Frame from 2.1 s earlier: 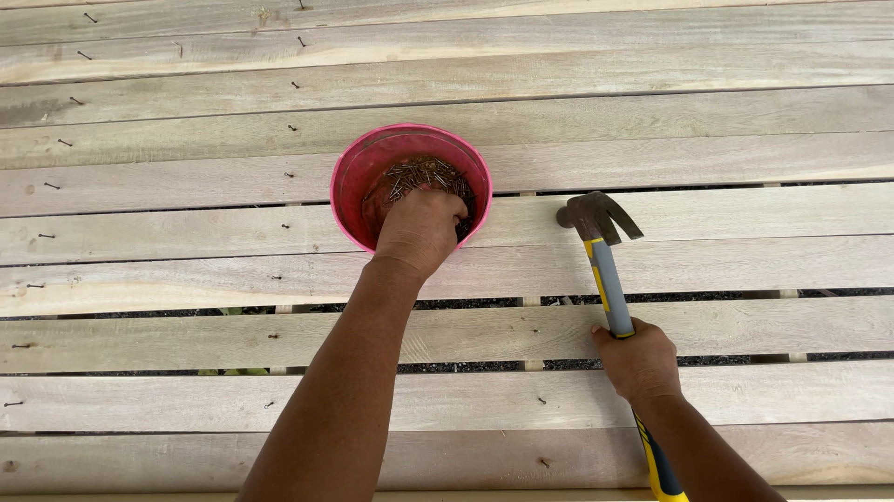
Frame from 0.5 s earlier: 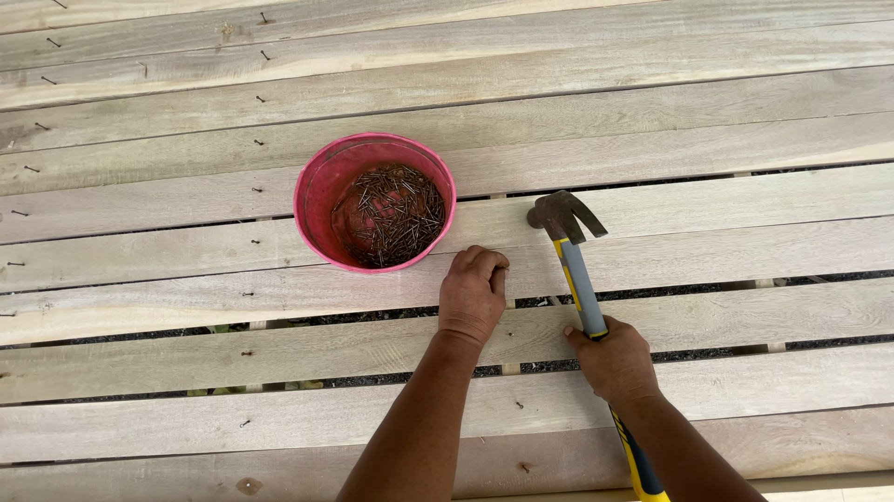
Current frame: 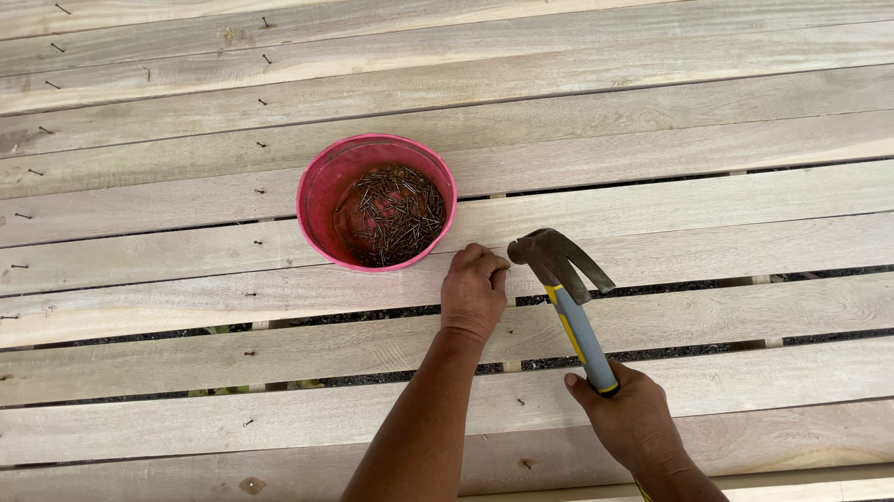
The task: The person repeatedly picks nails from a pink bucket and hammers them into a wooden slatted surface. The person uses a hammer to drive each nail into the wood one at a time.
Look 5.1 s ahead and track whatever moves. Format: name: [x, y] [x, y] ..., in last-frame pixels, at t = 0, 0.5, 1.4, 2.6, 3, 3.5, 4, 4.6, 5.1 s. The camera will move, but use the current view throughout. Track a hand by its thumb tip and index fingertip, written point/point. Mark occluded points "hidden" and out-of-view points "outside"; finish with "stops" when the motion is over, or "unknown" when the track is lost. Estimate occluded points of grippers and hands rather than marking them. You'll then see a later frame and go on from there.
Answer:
claw hammer with grey and yellow handle: [581, 332] [592, 332] [573, 303] [572, 263] [573, 268] [568, 267] [559, 274] stops
pink bucket of nails: [377, 202] [377, 202] [377, 202] [356, 164] [340, 137] stops
small metal nail: hidden hidden hidden hidden hidden hidden [432, 95] [495, 222] [502, 226]
left hand: [503, 271]/[503, 269] [478, 271]/[481, 269] [436, 210]/[437, 192] [379, 140]/[378, 141] [380, 146]/[388, 133] [386, 143]/[391, 138] [431, 117]/[429, 114] [493, 234]/[491, 233] [501, 240]/[499, 238]
right hand: [569, 378]/[584, 389] [576, 373]/[593, 377] [561, 349]/[583, 358] [569, 297]/[577, 314] [571, 299]/[580, 311] [565, 299]/[576, 311] [560, 302]/[566, 316] stops

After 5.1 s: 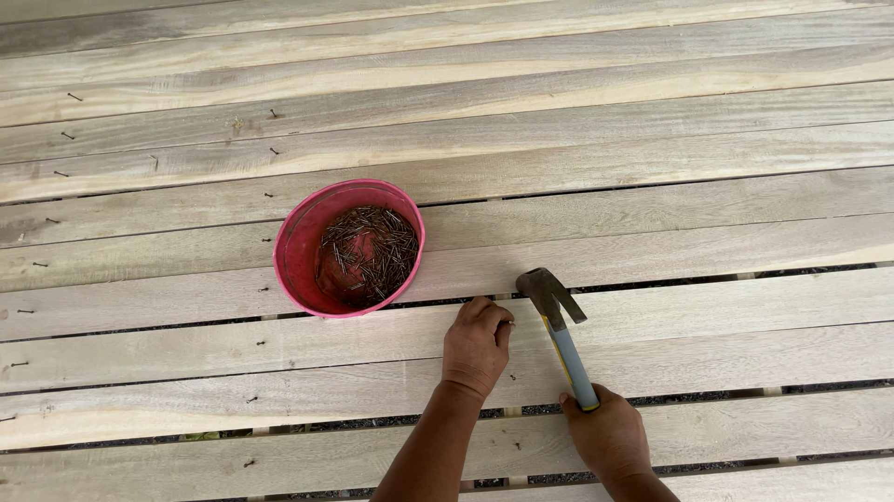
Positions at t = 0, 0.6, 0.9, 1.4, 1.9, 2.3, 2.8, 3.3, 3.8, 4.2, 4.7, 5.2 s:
claw hammer with grey and yellow handle: [570, 358] [578, 391] [581, 387] [589, 385] [582, 376] [580, 299] [580, 300] [577, 303] [575, 304] [573, 305] [566, 322] [566, 323]
small metal nail: hidden hidden hidden hidden hidden hidden hidden [409, 217] [498, 267] stops
left hand: [508, 325]/[506, 324] [506, 324]/[503, 323] [488, 323]/[491, 315] [489, 319]/[489, 315] [407, 250]/[402, 228] [398, 256]/[413, 232] [409, 247]/[413, 242] [405, 220]/[404, 215] [498, 265]/[499, 263] [498, 267]/[498, 267] [498, 273]/[496, 273] [465, 274]/[467, 272]
right hand: [563, 395]/[573, 406] [576, 434]/[595, 433] [578, 427]/[598, 426] [586, 422]/[604, 417] [577, 417]/[596, 420] [571, 341]/[590, 349] [573, 340]/[589, 349] [571, 342]/[585, 355] [569, 343]/[583, 359] [566, 343]/[580, 355] [558, 363]/[575, 374] [559, 364]/[574, 375]

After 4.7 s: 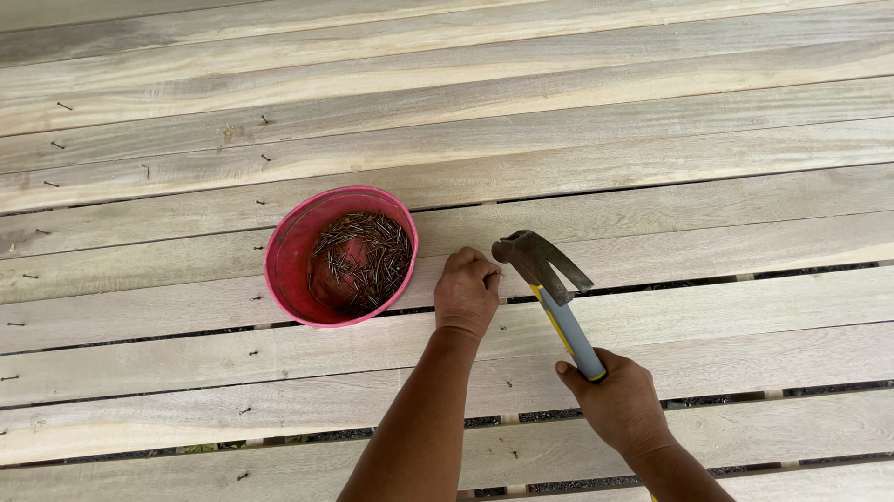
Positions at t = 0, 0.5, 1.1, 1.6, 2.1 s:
claw hammer with grey and yellow handle: [566, 325] [565, 326] [558, 329] [555, 322] [565, 256]
left hand: [496, 276]/[494, 276] [463, 277]/[465, 275] [466, 276]/[465, 276] [471, 259]/[472, 257] [398, 236]/[384, 219]
right hand: [558, 366]/[575, 377] [559, 367]/[575, 378] [555, 365]/[572, 374] [552, 365]/[572, 378] [549, 296]/[570, 309]

